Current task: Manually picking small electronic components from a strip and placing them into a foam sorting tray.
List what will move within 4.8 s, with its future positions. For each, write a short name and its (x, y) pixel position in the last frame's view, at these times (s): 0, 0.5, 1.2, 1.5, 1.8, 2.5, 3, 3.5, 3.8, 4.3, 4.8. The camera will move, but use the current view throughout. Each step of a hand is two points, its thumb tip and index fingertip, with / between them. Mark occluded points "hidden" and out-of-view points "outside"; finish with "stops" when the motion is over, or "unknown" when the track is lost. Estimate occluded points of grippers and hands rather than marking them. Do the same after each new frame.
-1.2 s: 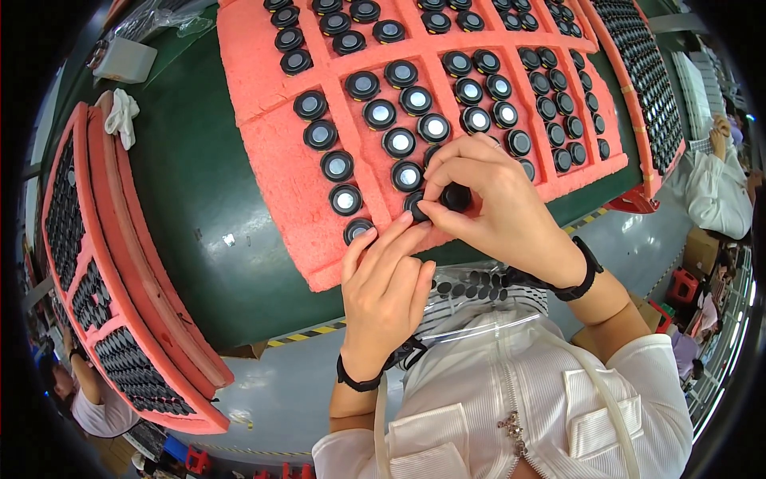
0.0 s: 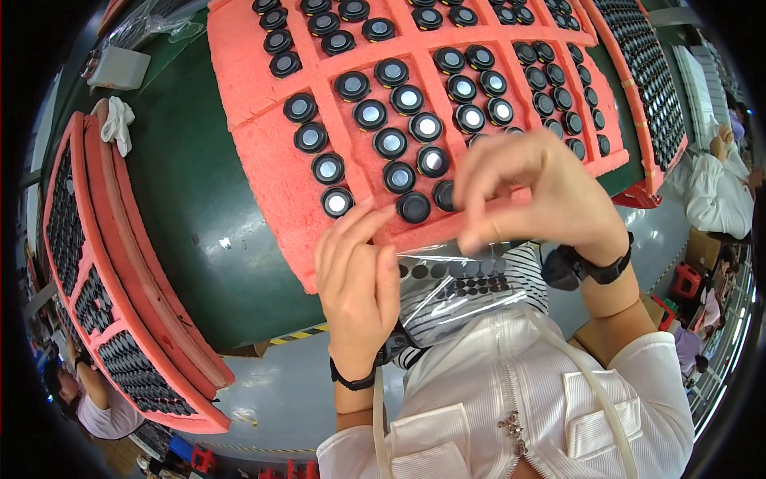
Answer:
clear plastic sheet of black dot stickers: (452, 283) (458, 272) (446, 279) (443, 283) (440, 274) (443, 268) (463, 267) (467, 272) (465, 272) (470, 262) (471, 260)
round black sticker: (466, 243) (398, 175) stops
round black sticker: hidden hidden hidden hidden hidden hidden hidden (463, 230) (459, 234) (438, 161) (431, 159)
left hand: (393, 244)/(387, 254) (413, 231)/(400, 238) (387, 237)/(384, 244) (376, 240)/(377, 247) (373, 235)/(380, 240) (366, 225)/(371, 230) (411, 242)/(402, 220) (424, 239)/(429, 218) (419, 240)/(420, 218) (423, 231)/(427, 182) (417, 228)/(427, 186)
right hand: (472, 254)/(476, 235) (410, 176)/(417, 166) (461, 239)/(457, 211) (480, 271)/(478, 238) (478, 246)/(479, 227) (476, 243)/(476, 222) (465, 233)/(457, 208) (476, 233)/(474, 217) (472, 236)/(473, 225) (453, 168)/(462, 155) (440, 166)/(449, 154)

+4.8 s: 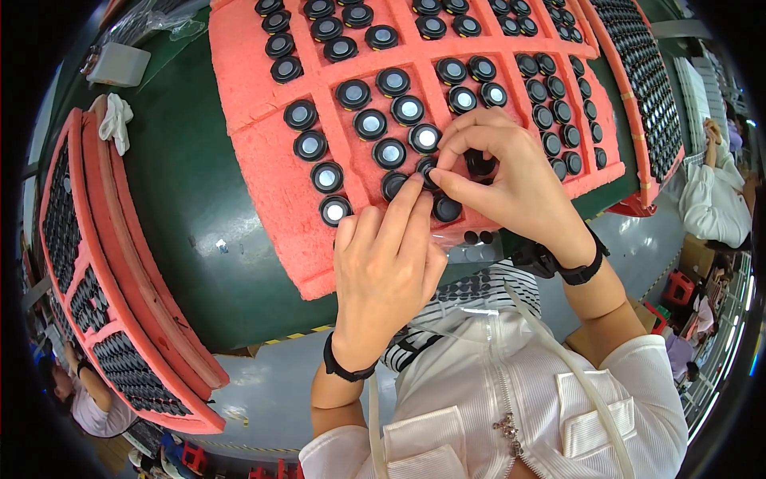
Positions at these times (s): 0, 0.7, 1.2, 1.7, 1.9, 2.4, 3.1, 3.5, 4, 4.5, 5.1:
clear plastic sheet of black dot stickers: (467, 271) (461, 272) (458, 260) (462, 246) (463, 245) (453, 256) (456, 267) (444, 257) (438, 249) (437, 253) (460, 264)
round black sticker: hidden (469, 227) (466, 183) (423, 136) stops
round black sticker: hidden hidden hidden hidden hidden (470, 213) (474, 218) (452, 189) (388, 151) stops
left hand: (414, 238)/(426, 197) (438, 234)/(427, 216) (420, 216)/(417, 181) (425, 204)/(419, 162) (425, 202)/(420, 161) (417, 215)/(406, 189) (432, 228)/(420, 213) (397, 224)/(392, 201) (398, 211)/(387, 173) (395, 212)/(383, 179) (430, 215)/(411, 215)
right hand: (439, 177)/(449, 166) (479, 236)/(479, 214) (473, 203)/(481, 182) (436, 136)/(447, 129) (432, 138)/(444, 130) (482, 209)/(478, 184) (483, 225)/(492, 203) (457, 202)/(471, 181) (399, 154)/(406, 142) (416, 162)/(411, 141) (477, 229)/(480, 206)

